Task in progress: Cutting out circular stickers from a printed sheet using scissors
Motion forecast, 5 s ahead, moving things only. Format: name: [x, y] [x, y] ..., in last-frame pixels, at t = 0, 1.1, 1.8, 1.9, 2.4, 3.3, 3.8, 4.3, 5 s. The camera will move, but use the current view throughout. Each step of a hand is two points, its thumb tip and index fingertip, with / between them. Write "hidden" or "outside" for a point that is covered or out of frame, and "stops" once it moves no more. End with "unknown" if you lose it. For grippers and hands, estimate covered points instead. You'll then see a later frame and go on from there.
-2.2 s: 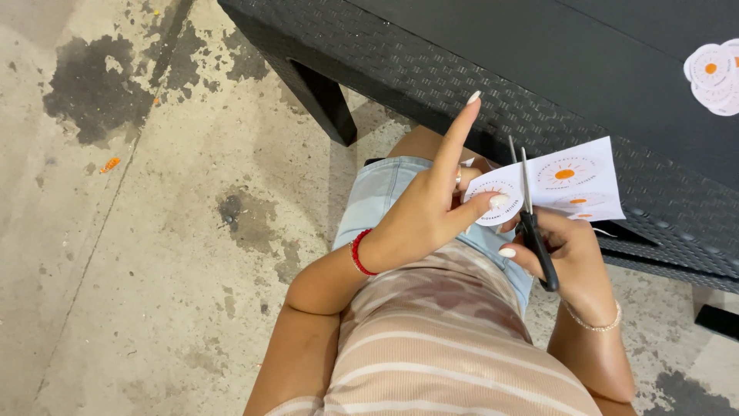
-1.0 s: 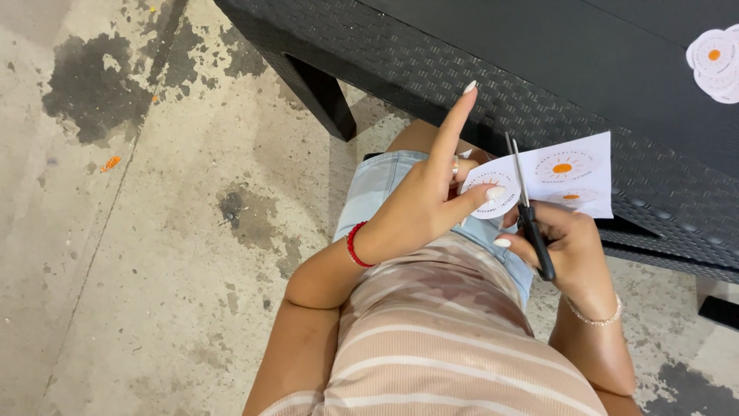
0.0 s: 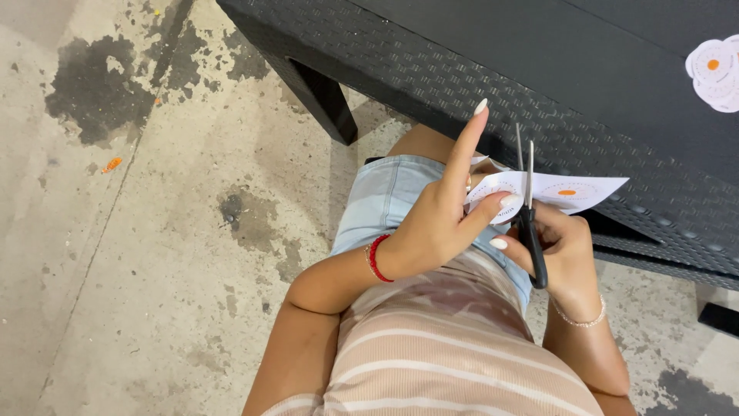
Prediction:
white sheet printed with suns: [566, 192] [555, 198] [557, 195] [557, 196] [557, 199] [552, 203] [546, 203] [502, 221] [503, 220]
left hand: [504, 194]/[482, 110] [501, 182]/[470, 92] [506, 191]/[474, 100] [506, 192]/[478, 104] [507, 190]/[473, 98] [501, 184]/[464, 89] [502, 190]/[468, 90] [498, 184]/[459, 86] [496, 180]/[452, 84]

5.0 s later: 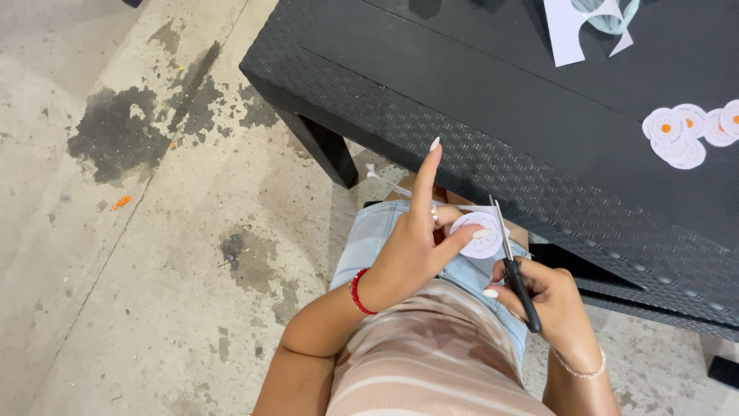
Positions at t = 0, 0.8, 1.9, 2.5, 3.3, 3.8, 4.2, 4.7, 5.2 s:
black-handled scissors: [510, 265] [511, 264] [508, 264] [509, 264] [583, 271] outside [705, 260] [601, 254] [551, 301]
white sheet printed with suns: [480, 263] [522, 245] [517, 247] [504, 267] [489, 289] [445, 278] [490, 192] [494, 165] [519, 196]
round sun sticker: [477, 235] [481, 245] [476, 243] [474, 240] [517, 264] [670, 154] stops
left hand: [475, 228]/[435, 147] [480, 238]/[453, 157] [478, 235]/[445, 152] [476, 234]/[449, 154] [495, 259]/[501, 220] [404, 290]/[437, 271] [436, 200]/[444, 183] [466, 214]/[450, 172] [483, 245]/[464, 182]
right hand: [486, 290]/[498, 290] [486, 290]/[498, 285] [486, 291]/[500, 289] [487, 293]/[502, 292] [531, 272]/[556, 263] [710, 178]/outside [643, 263]/[652, 250] [547, 264]/[557, 251] [503, 307]/[512, 290]

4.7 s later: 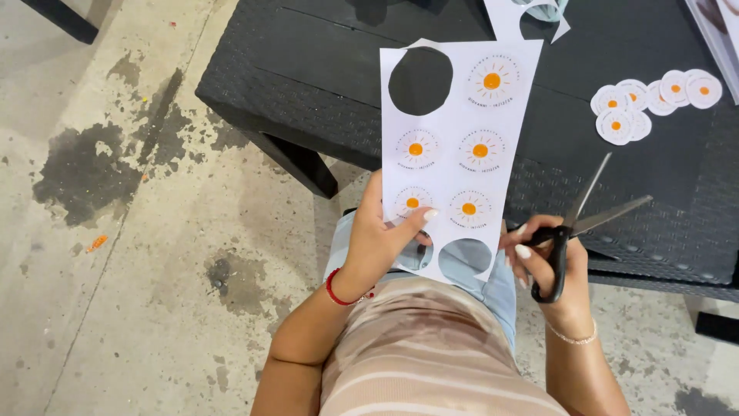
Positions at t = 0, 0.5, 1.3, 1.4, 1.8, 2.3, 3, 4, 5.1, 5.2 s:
black-handled scissors: [566, 232] [524, 284] [517, 266] [518, 265] [518, 265] [525, 264] [524, 260] [527, 267] stops
white sheet printed with suns: [450, 159] [476, 186] [464, 184] [463, 183] [464, 191] [465, 199] [460, 198] [469, 204] stops
left hand: [431, 210]/[411, 171] [448, 239]/[424, 179] [441, 243]/[416, 210] [441, 244]/[416, 214] [443, 248]/[423, 230] [451, 252]/[430, 236] [448, 252]/[426, 228] [447, 262]/[427, 236] [445, 262]/[424, 241] [445, 262]/[422, 240]
right hand: [517, 248]/[526, 234] [480, 296]/[487, 278] [486, 287]/[498, 288] [486, 287]/[498, 289] [484, 288]/[493, 283] [486, 287]/[496, 279] [477, 278]/[489, 276] [485, 276]/[500, 282] [488, 281]/[507, 289] [491, 287]/[497, 276]

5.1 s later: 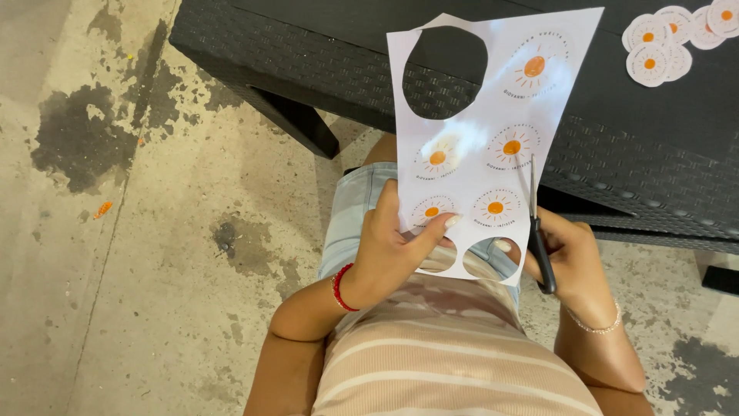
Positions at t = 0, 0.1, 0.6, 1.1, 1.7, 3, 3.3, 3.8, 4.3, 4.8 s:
black-handled scissors: [535, 223] [533, 224] [528, 226] [536, 207] [516, 215] [511, 215] [511, 214] [509, 215] [507, 218] [504, 222]
white sheet printed with suns: [476, 154] [477, 155] [485, 156] [519, 138] [529, 131] [536, 139] [538, 139] [538, 142] [536, 147] [533, 157]
left hand: [449, 221]/[427, 198] [449, 220]/[425, 197] [447, 218]/[420, 201] [399, 248]/[462, 169] [466, 218]/[442, 219] [452, 219]/[440, 211] [449, 217]/[440, 206] [442, 211]/[431, 189] [436, 208]/[427, 179] [426, 204]/[421, 173]
right hand: [495, 239]/[515, 247] [498, 245]/[505, 234] [503, 251]/[510, 248] [498, 234]/[501, 212] [473, 230]/[487, 227] [476, 230]/[485, 228] [477, 232]/[484, 228] [477, 236]/[485, 232] [478, 237]/[484, 235] [477, 244]/[485, 240]

